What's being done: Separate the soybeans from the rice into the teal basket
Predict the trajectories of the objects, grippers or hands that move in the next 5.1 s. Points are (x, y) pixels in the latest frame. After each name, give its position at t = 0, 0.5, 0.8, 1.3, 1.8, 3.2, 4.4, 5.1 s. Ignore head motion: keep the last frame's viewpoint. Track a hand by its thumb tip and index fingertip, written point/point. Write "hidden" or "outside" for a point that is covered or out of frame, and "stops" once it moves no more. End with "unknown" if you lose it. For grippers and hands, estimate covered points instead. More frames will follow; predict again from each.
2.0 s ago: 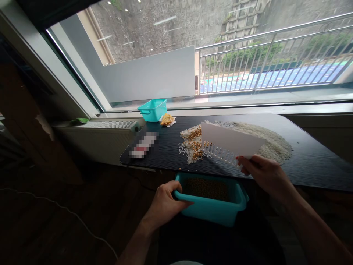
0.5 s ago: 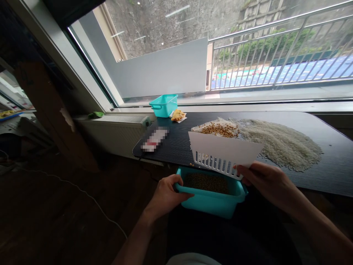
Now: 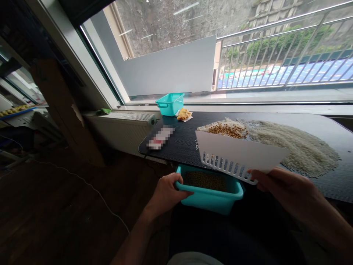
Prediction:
teal plastic basket with soybeans: (208, 189) (222, 197) (220, 199) (221, 198) (222, 197) (224, 198) (223, 197) (219, 196)
white slotted plastic scraper: (237, 157) (261, 163) (231, 165) (239, 160) (254, 159) (258, 151) (254, 159) (255, 153)
left hand: (190, 193)/(179, 189) (199, 196)/(188, 193) (199, 197)/(189, 193) (199, 196)/(189, 193) (199, 197)/(189, 194) (201, 196)/(191, 193) (200, 196)/(190, 193) (197, 194)/(188, 192)
right hand: (248, 171)/(249, 181) (271, 186)/(263, 188) (242, 182)/(241, 192) (247, 179)/(242, 186) (262, 177)/(258, 185) (264, 168)/(262, 176) (261, 177)/(257, 180) (262, 168)/(261, 177)

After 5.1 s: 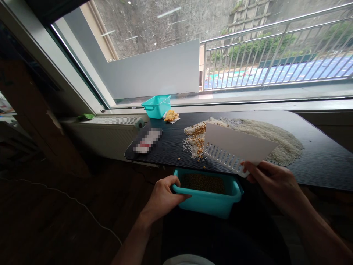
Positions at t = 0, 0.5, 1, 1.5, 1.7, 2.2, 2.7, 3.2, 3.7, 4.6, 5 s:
teal plastic basket with soybeans: (207, 193) (206, 192) (206, 192) (191, 188) (184, 185) (189, 189) (207, 194) stops
white slotted plastic scraper: (236, 149) (229, 149) (234, 159) (211, 156) (207, 147) (236, 144) (231, 146) (228, 150) (230, 154) (232, 153) (233, 156)
left hand: (186, 194)/(177, 193) (186, 193)/(177, 193) (187, 194)/(175, 192) (175, 190)/(163, 189) (169, 189)/(158, 189) (172, 192)/(160, 192) (186, 195)/(175, 192) stops
right hand: (242, 162)/(242, 171) (234, 161)/(237, 170) (244, 176)/(241, 178) (217, 169)/(221, 176) (213, 161)/(218, 170) (238, 164)/(238, 169) (236, 159)/(238, 168) (236, 163)/(237, 171) (239, 169)/(239, 175) (240, 168)/(240, 174) (242, 171)/(241, 177)

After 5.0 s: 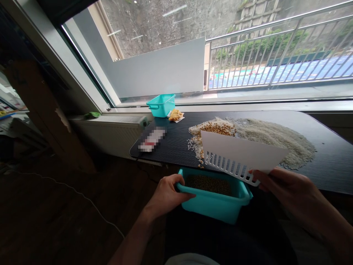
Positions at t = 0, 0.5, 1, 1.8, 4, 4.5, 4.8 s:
teal plastic basket with soybeans: (213, 195) (213, 195) (213, 195) (198, 190) (210, 194) (222, 202) (222, 200)
white slotted plastic scraper: (239, 157) (234, 156) (228, 155) (227, 152) (259, 145) (255, 146) (252, 147)
left hand: (193, 195)/(180, 191) (193, 194)/(180, 191) (193, 195)/(179, 191) (181, 191)/(170, 190) (191, 190)/(177, 185) (199, 200)/(183, 191) (200, 201)/(184, 192)

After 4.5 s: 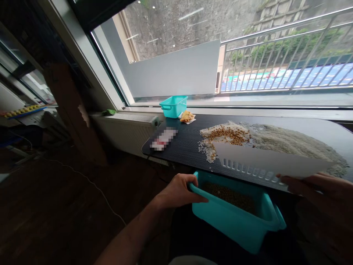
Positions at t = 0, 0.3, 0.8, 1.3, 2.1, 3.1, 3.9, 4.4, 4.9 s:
teal plastic basket with soybeans: (234, 209) (234, 207) (234, 206) (234, 207) (237, 208) (228, 203) (219, 199) (207, 194) (191, 187)
white slotted plastic scraper: (273, 155) (270, 155) (265, 156) (252, 157) (302, 156) (252, 150) (230, 154) (223, 154) (189, 155)
left hand: (209, 203)/(193, 193) (210, 205)/(193, 193) (210, 202)/(196, 194) (209, 200)/(195, 193) (215, 201)/(199, 193) (207, 198)/(193, 191) (200, 194)/(185, 188) (191, 191)/(176, 186) (175, 185)/(164, 182)

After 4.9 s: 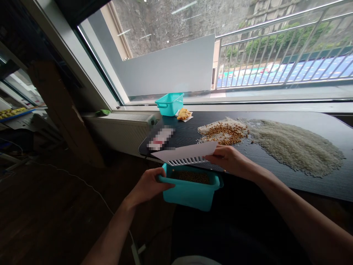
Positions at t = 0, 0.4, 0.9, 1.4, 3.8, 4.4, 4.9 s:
teal plastic basket with soybeans: (190, 186) (226, 199) (226, 200) (227, 201) (224, 199) (216, 195) (217, 195)
white slotted plastic scraper: (186, 154) (265, 163) (240, 162) hidden (237, 148) (254, 161) (238, 160)
left hand: (174, 184)/(163, 182) (205, 194)/(190, 189) (205, 196)/(190, 190) (205, 195)/(192, 190) (204, 194)/(189, 189) (198, 191)/(183, 187) (198, 191)/(183, 187)
right hand: (202, 154)/(204, 159) (285, 183)/(280, 188) (253, 179)/(252, 189) unknown

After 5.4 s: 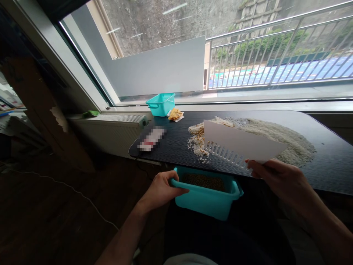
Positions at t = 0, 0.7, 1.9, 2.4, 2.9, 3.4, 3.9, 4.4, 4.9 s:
white slotted plastic scraper: (239, 146) (231, 147) (232, 156) (228, 155) (223, 153) (225, 148) (217, 150) (205, 156) (213, 151)
right hand: (246, 161)/(248, 170) (238, 160)/(241, 168) (243, 168)/(247, 178) (240, 169)/(240, 175) (231, 166)/(235, 176) (233, 159)/(243, 173) (227, 161)/(239, 175) (217, 163)/(224, 173) unknown

